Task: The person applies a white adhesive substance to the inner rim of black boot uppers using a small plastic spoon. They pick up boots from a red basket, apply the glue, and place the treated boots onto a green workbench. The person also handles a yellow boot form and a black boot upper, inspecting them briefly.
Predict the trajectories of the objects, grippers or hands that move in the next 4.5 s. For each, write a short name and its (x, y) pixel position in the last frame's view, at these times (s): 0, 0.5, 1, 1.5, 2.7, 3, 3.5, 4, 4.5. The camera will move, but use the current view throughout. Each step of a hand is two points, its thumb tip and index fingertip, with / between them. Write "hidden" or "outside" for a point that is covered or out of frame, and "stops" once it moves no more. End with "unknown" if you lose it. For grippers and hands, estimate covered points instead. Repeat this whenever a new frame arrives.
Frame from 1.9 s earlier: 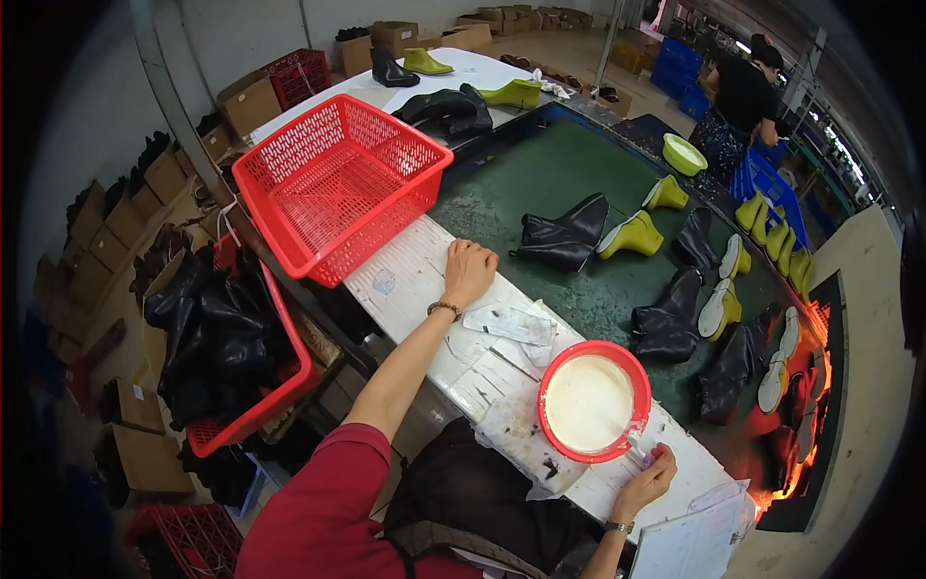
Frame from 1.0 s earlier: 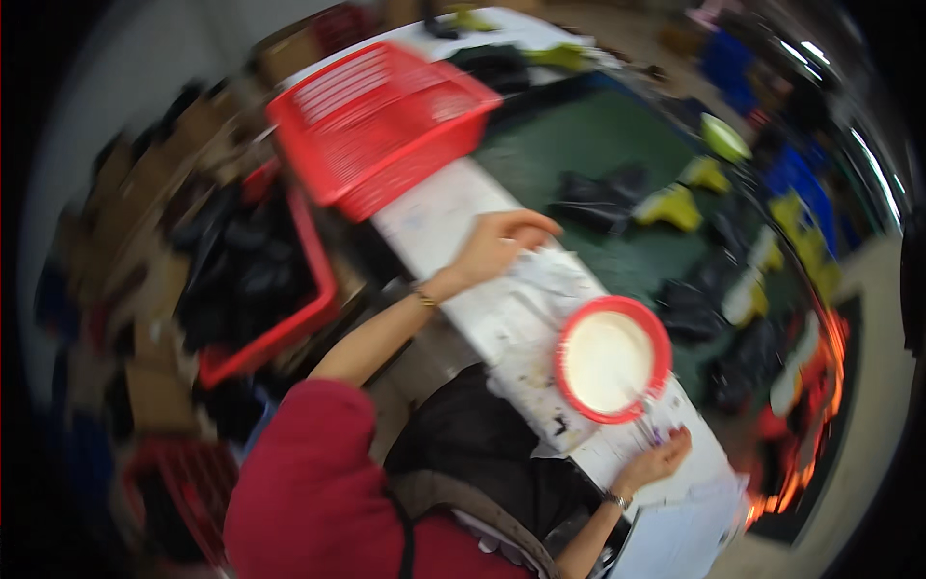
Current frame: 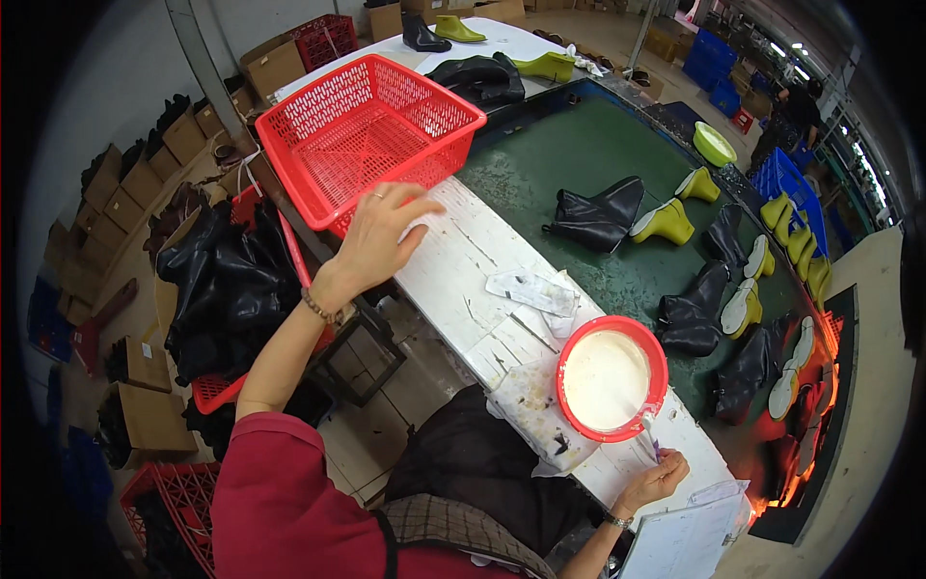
white and purple glue brush: (651, 439) (651, 434) (644, 439) (642, 435) (652, 443) (666, 430) (662, 432) (653, 435) (667, 422)
black boot upper: hidden hidden hidden (142, 231) (481, 252) (451, 210) (444, 223) stops
black boot upper: hidden hidden hidden hidden hidden (245, 278) (245, 278) (229, 269) (485, 296)
left hand: (416, 224)/(435, 195) (352, 198)/(361, 176) (211, 275)/(185, 249) (131, 238)/(104, 225) (503, 228)/(506, 190) (426, 196)/(439, 178) (237, 275)/(223, 263) (214, 271)/(221, 241) (425, 304)/(433, 256)
right hand: (675, 455)/(667, 456) (679, 441)/(682, 440) (674, 447)/(675, 442) (665, 440)/(668, 437) (672, 443)/(655, 447) (671, 444)/(674, 431) (671, 442)/(653, 439) (661, 448)/(644, 451) (667, 436)/(669, 432)

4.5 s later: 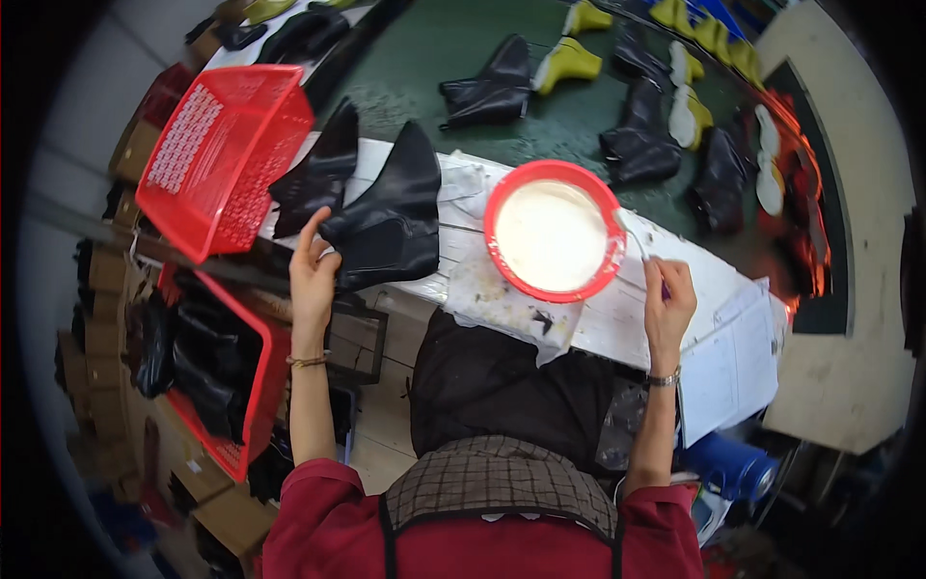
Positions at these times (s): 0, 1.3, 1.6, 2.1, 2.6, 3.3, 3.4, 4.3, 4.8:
white and purple glue brush: (641, 250) (581, 241) (584, 254) (599, 196) (638, 261) (641, 265) (641, 265) (622, 250) (614, 237)
black boot upper: (388, 217) (455, 266) (453, 265) (436, 214) (425, 224) (408, 199) (409, 207) (445, 199) (503, 242)
left hand: (338, 258)/(320, 210) (459, 291)/(470, 230) (455, 290)/(466, 233) (455, 251)/(438, 160) (401, 295)/(400, 211) (423, 296)/(367, 208) (428, 298)/(360, 207) (427, 266)/(397, 212) (451, 295)/(458, 237)
right hand: (650, 265)/(651, 261) (595, 251)/(597, 235) (598, 264)/(598, 249) (613, 211)/(613, 202) (636, 272)/(645, 259) (398, 296)/(424, 206) (404, 306)/(417, 221) (636, 272)/(635, 252) (624, 251)/(628, 236)

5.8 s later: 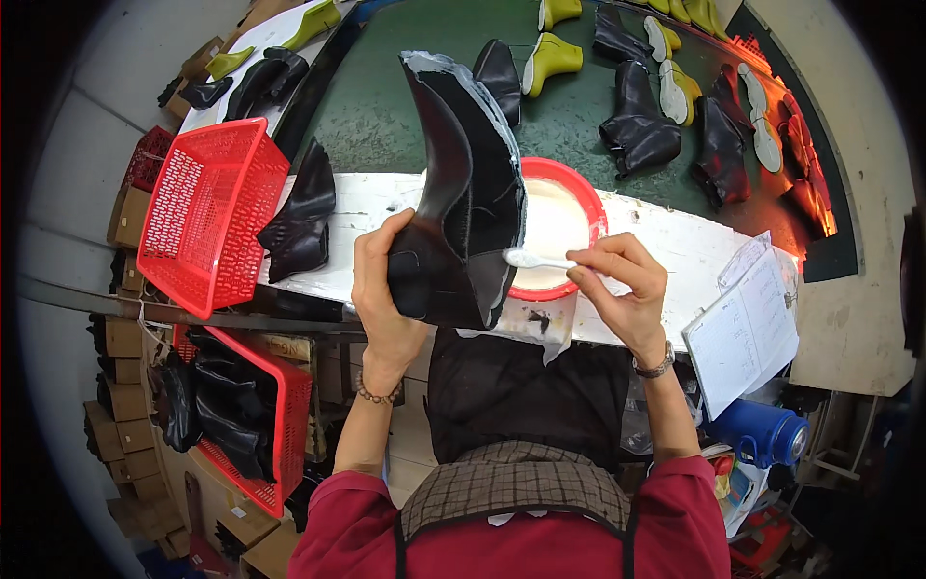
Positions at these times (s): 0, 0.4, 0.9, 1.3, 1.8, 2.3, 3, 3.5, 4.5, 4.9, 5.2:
white and purple glue brush: (561, 262) (581, 212) (533, 305) (582, 240) (555, 215) (539, 197) (481, 223) (621, 174) (613, 266) (611, 254) (607, 250)
black boot upper: (460, 203) (465, 198) (434, 170) (381, 228) (403, 271) (434, 288) (493, 339) (376, 234) (483, 21) stops
left hand: (441, 272)/(408, 216) (437, 265)/(410, 217) (444, 222)/(379, 190) (355, 306)/(347, 284) (341, 329)/(345, 296) (371, 347)/(374, 330) (423, 381)/(435, 364) (353, 317)/(390, 278) (475, 54)/(434, 67) (377, 85)/(355, 78) (246, 138)/(241, 132)
right hand: (573, 272)/(576, 253) (591, 224)/(599, 204) (548, 307)/(548, 290) (594, 241)/(601, 239) (565, 225)/(562, 207) (557, 204)/(548, 187) (507, 221)/(498, 208) (630, 178)/(624, 182) (622, 245)/(617, 266) (628, 234)/(615, 249) (633, 231)/(626, 218)

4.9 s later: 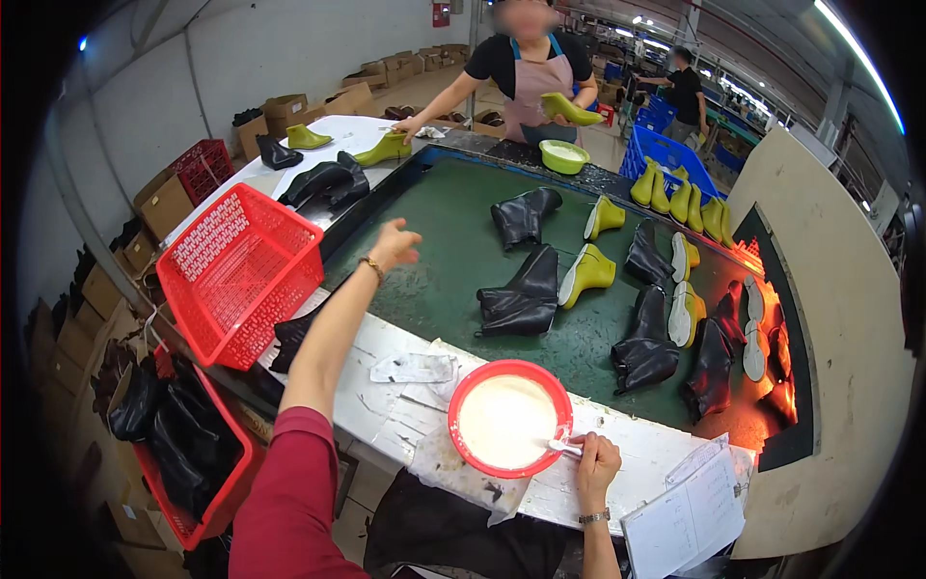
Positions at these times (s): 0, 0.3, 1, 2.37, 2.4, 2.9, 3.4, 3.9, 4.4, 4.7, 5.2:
black boot upper: (294, 336) (294, 336) (294, 336) (294, 336) (294, 336) (294, 336) (294, 336) (294, 336) (294, 336) (294, 336) (324, 337)
left hand: (419, 239)/(402, 221) (294, 228)/(292, 219) (296, 253)/(298, 250) (286, 233)/(285, 234) (285, 234)/(284, 235) (287, 234)/(288, 235) (284, 234)/(286, 234) (282, 234)/(284, 234) (279, 232)/(278, 231) (317, 293)/(316, 269) (319, 328)/(302, 316)
right hand: (592, 435)/(578, 444) (597, 432)/(595, 419) (602, 431)/(595, 423) (601, 435)/(590, 433) (600, 434)/(589, 433) (599, 433)/(587, 432) (600, 434)/(588, 433) (598, 434)/(588, 433) (598, 432)/(586, 429) (608, 432)/(594, 430) (614, 433)/(606, 423)

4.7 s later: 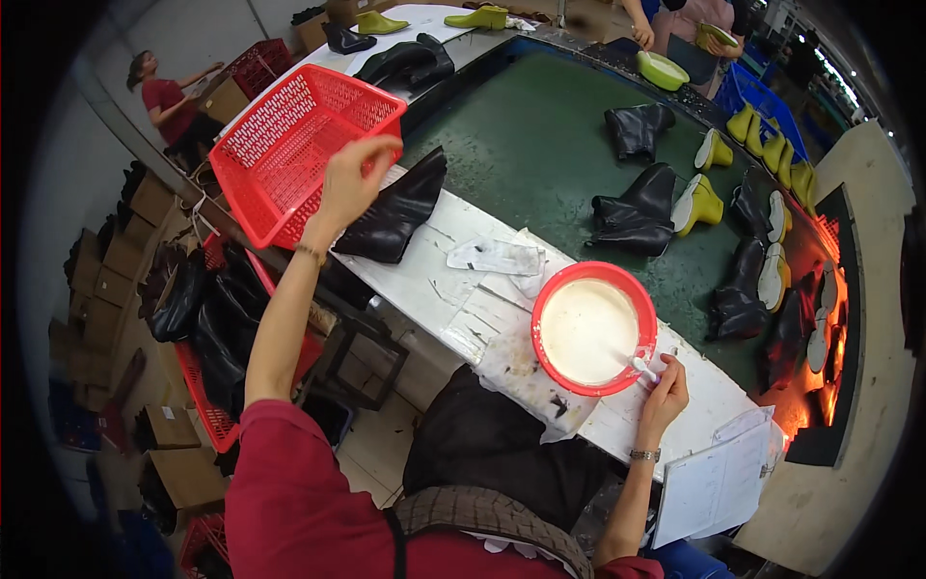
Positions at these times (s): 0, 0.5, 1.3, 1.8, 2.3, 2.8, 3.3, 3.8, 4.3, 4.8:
white and purple glue brush: (648, 371) (650, 370) (659, 383) (647, 352) (622, 346) (611, 351) (640, 317) (636, 343) (646, 343) (635, 353)
black boot upper: (394, 213) (394, 217) (498, 385) (484, 349) (503, 381) (506, 333) (477, 282) (440, 289) (417, 284) (443, 262)
left hand: (394, 167)/(395, 142) (389, 208)/(371, 195) (484, 409)/(514, 335) (485, 342)/(487, 322) (514, 375)/(524, 348) (516, 316)/(520, 293) (489, 279)/(486, 237) (424, 369)/(424, 262) (423, 278)/(416, 253) (407, 326)/(426, 244)
right hand: (673, 362)/(660, 357) (681, 365)/(674, 353) (526, 312)/(542, 309) (649, 373)/(654, 358) (631, 352)/(634, 340) (615, 358)/(620, 347) (648, 328)/(651, 320) (642, 353)/(647, 351) (651, 355)/(660, 350) (639, 358)/(644, 356)

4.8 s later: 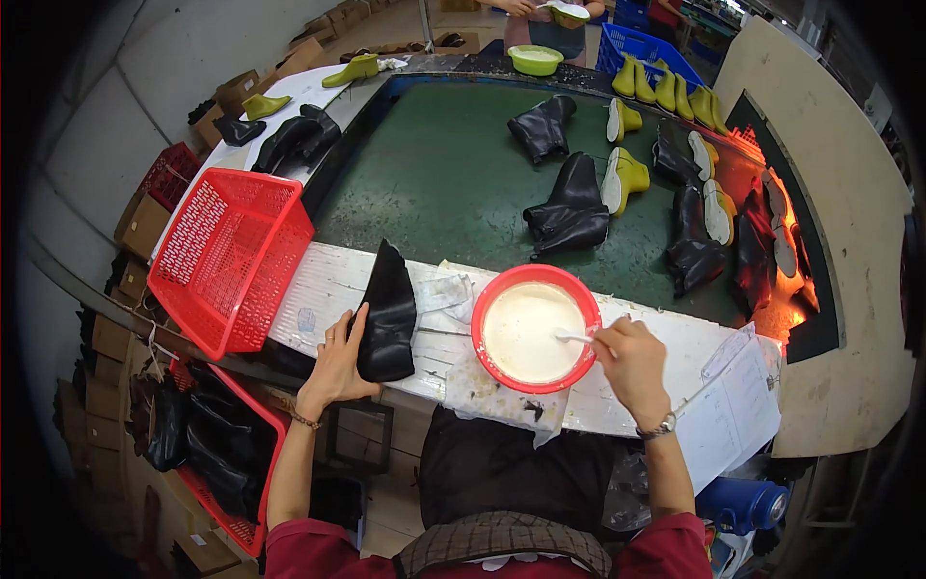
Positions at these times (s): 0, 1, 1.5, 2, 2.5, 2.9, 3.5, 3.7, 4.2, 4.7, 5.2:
white and purple glue brush: (589, 340) (572, 307) (543, 355) (531, 369) (575, 331) (536, 320) (515, 319) (503, 326) (614, 300) (621, 344) (620, 344)
black boot upper: (385, 318) (478, 362) (468, 300) (464, 271) (396, 321) (427, 367) (454, 386) (480, 402) (407, 306) (430, 188) (438, 204)
left hand: (375, 388)/(364, 307) (447, 426)/(452, 364) (458, 368)/(437, 311) (447, 324)/(431, 276) (353, 397)/(389, 350) (341, 424)/(385, 371) (365, 439)/(423, 404) (394, 447)/(452, 417) (392, 361)/(397, 327) (434, 228)/(411, 199) (233, 463)/(199, 464)
right hand: (597, 342)/(600, 338) (584, 314)/(585, 305) (556, 364)/(556, 350) (546, 374)/(548, 361) (586, 331)/(591, 326) (550, 326)/(551, 312) (533, 322)/(527, 312) (524, 326)/(518, 316) (622, 299)/(619, 300) (633, 331)/(628, 346) (633, 331)/(621, 335)

